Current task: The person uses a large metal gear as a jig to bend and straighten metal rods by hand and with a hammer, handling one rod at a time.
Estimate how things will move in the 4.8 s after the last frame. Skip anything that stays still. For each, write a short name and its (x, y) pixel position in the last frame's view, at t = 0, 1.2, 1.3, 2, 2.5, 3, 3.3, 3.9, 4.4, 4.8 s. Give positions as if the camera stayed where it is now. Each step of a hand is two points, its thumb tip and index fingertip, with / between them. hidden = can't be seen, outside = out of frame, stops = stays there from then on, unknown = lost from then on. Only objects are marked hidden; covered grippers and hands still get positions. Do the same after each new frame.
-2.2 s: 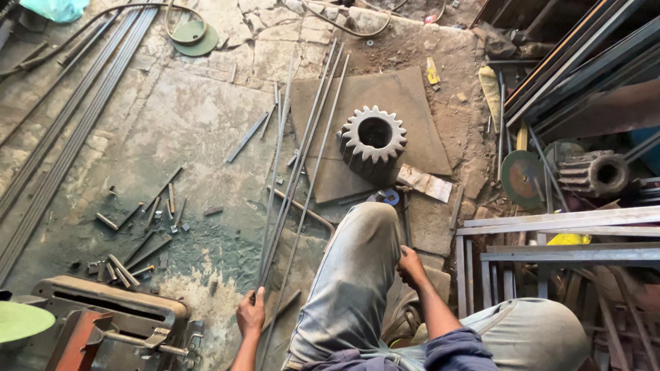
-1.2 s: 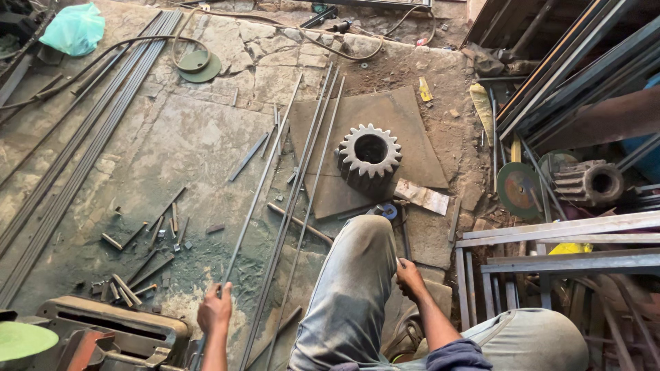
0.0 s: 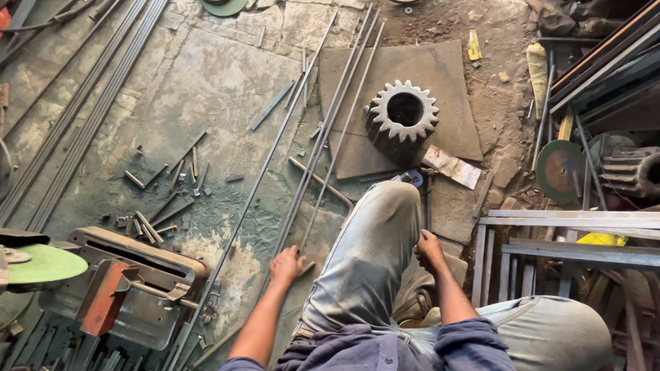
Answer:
long thin square steel rod: (327, 180) (332, 165) (333, 161) (374, 154) (359, 165) (364, 160) (369, 153) stops
left hand: (305, 256)/(297, 247) (298, 247)/(298, 256) (298, 246)/(298, 252) (337, 209)/(335, 211) (268, 263)/(266, 265) (310, 232)/(310, 237) (332, 207)/(333, 202) (304, 231)/(303, 228) (300, 236)/(298, 233) (314, 223)/(316, 225)

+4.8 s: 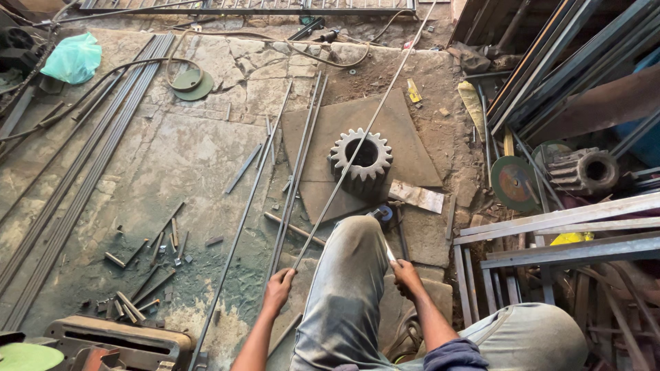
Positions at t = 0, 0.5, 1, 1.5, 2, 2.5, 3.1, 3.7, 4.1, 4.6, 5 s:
long thin square steel rod: (334, 192) (335, 192) (344, 175) (391, 133) (448, 110) (439, 101) (364, 139) (365, 134) (399, 114) (460, 105) (402, 137)
ball-peen hammer: (400, 227) (400, 227) (400, 227) (400, 227) (376, 213) stops
left hand: (293, 271)/(295, 272) (307, 247)/(304, 244) (305, 254)/(302, 250) (374, 210)/(381, 221) (457, 157)/(478, 165) (448, 153)/(467, 179) (312, 252)/(312, 271) (299, 241)/(301, 255) (361, 221)/(369, 221) (468, 137)/(485, 157) (369, 211)/(374, 226)
right hand: (391, 259)/(389, 265) (391, 259)/(389, 266) (392, 258)/(391, 267) (391, 260)/(390, 268) (392, 268)/(389, 269) (393, 277)/(390, 265) (394, 258)/(388, 254) (391, 267)/(388, 273) (389, 270)/(387, 274) (389, 269)/(388, 276) (390, 265)/(382, 261)

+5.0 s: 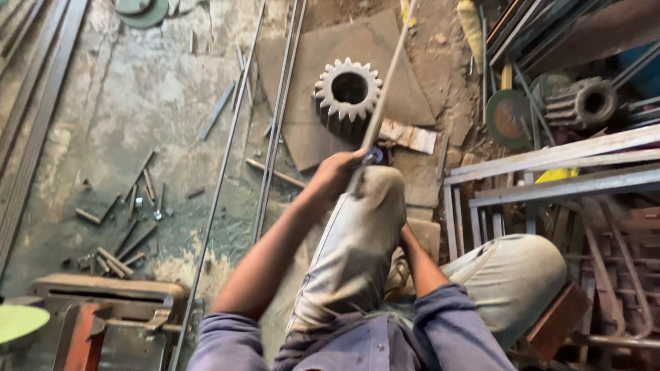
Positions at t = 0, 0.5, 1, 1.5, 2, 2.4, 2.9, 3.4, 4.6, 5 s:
long thin square steel rod: (395, 62) (356, 90) (357, 80) (348, 98) (339, 118) (333, 138) (333, 147) (339, 114) (364, 112) (344, 113)
ball-peen hammer: (362, 156) (356, 159) (357, 147) (384, 59) (396, 46) (383, 62) (373, 94) (353, 141) (350, 160) (392, 83)
left hand: (360, 150)/(366, 166) (310, 194)/(304, 173) (316, 172)/(316, 168) (308, 189)/(308, 189) (292, 219)/(291, 219) (275, 262)/(274, 260) (262, 297)/(261, 294) (301, 225)/(297, 237) (345, 188)/(355, 197) (306, 216)/(306, 220)
right hand: (381, 204)/(373, 201) (379, 208)/(374, 203) (381, 205)/(376, 202) (400, 127)/(399, 129) (408, 103)/(404, 106) (400, 105)/(396, 111) (385, 136)/(386, 137) (380, 196)/(384, 189) (379, 199)/(376, 197) (416, 148)/(411, 157)

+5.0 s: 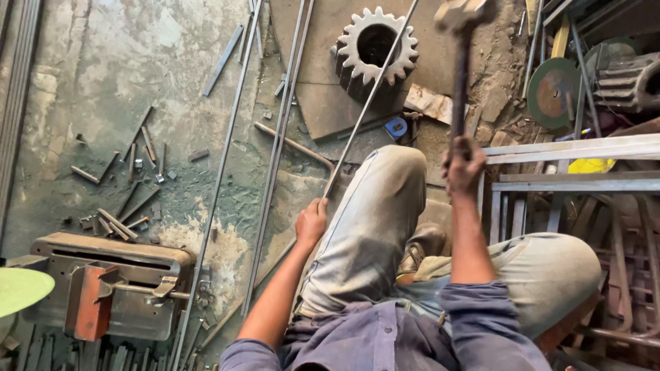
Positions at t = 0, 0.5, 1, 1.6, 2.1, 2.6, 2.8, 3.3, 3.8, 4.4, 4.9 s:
long thin square steel rod: (376, 88) (376, 82) (389, 71) (386, 76) (454, 46) (605, 21) (606, 16) (388, 82) (355, 111) (356, 113) (356, 118)
ball-peen hammer: (461, 72) (419, 56) (446, 34) (414, 109) (376, 136) (376, 136) (376, 136) (381, 137) (430, 105) (421, 78) (399, 124)
left hand: (323, 198)/(322, 201) (323, 193)/(322, 198) (367, 125)/(363, 135) (347, 166)/(339, 164) (417, 161)/(428, 172) (593, 78)/(620, 110) (591, 74)/(628, 100) (371, 124)/(369, 138) (291, 229)/(291, 239) (281, 246)/(277, 266) (315, 186)/(314, 190)
right hand: (459, 143)/(450, 150) (429, 102)/(429, 106) (447, 91)/(439, 98) (419, 161)/(420, 162) (403, 183)/(399, 178) (407, 184)/(408, 174) (408, 185)/(406, 176) (401, 179)/(395, 176) (434, 151)/(426, 157) (423, 121)/(425, 125) (417, 169)/(414, 170)

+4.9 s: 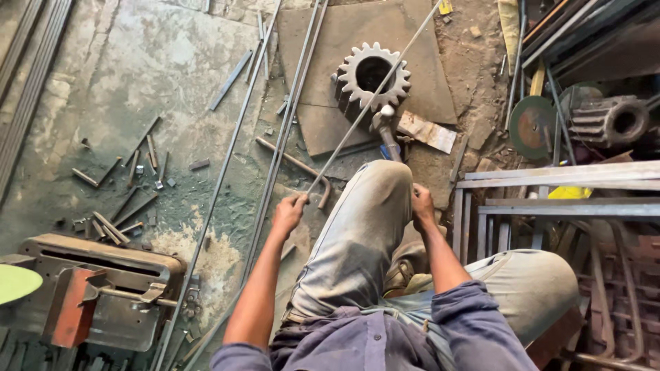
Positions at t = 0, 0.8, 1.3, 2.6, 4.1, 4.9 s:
long thin square steel rod: (350, 132) (438, 126) (314, 133) (361, 104) (469, 120) (469, 120)
ball-peen hammer: (390, 139) (371, 139) (373, 138) (394, 125) (412, 163) (412, 163)
left hand: (307, 194)/(306, 199) (434, 108)/(436, 114) (292, 160)/(290, 164) (291, 231)/(286, 232) outside (572, 345)/(579, 326)
right hand: (406, 183)/(403, 183) (398, 195)/(395, 199) (390, 197)/(389, 205) (403, 157)/(407, 169) outside (624, 61)/(632, 67)

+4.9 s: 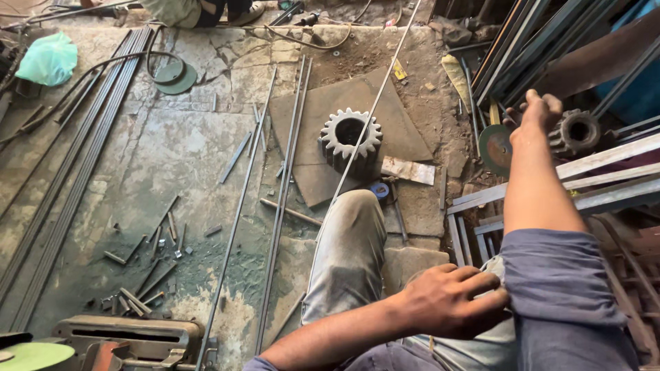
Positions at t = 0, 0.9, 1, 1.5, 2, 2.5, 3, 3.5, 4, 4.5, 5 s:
long thin square steel rod: (357, 147) (358, 133) (359, 132) (354, 115) (404, 67) (431, 52) (384, 89) (337, 160) (341, 153) (336, 153) (336, 156)
ball-peen hammer: (398, 208) (398, 208) (398, 208) (398, 208) (359, 197) (358, 200) (359, 200) (359, 200) (363, 199) (373, 189) (394, 128)
left hand: (504, 319)/(503, 299) (316, 254)/(313, 249) (312, 256)/(311, 254) (319, 215)/(319, 217) (410, 131)/(424, 138) (448, 92)/(466, 109) (386, 144)/(396, 155) (280, 311)/(278, 315) (336, 180)/(341, 185) (316, 217)/(319, 220) (301, 248)/(305, 253)
right hand: (530, 92)/(540, 95) (379, 242)/(380, 241) (374, 251)/(373, 253) (361, 237)/(358, 239) (386, 228)/(380, 230) (387, 236)/(395, 231) (391, 232)/(394, 229) (387, 232)/(390, 224) (392, 235)/(387, 235) (381, 228)/(374, 237) (394, 162)/(397, 158)

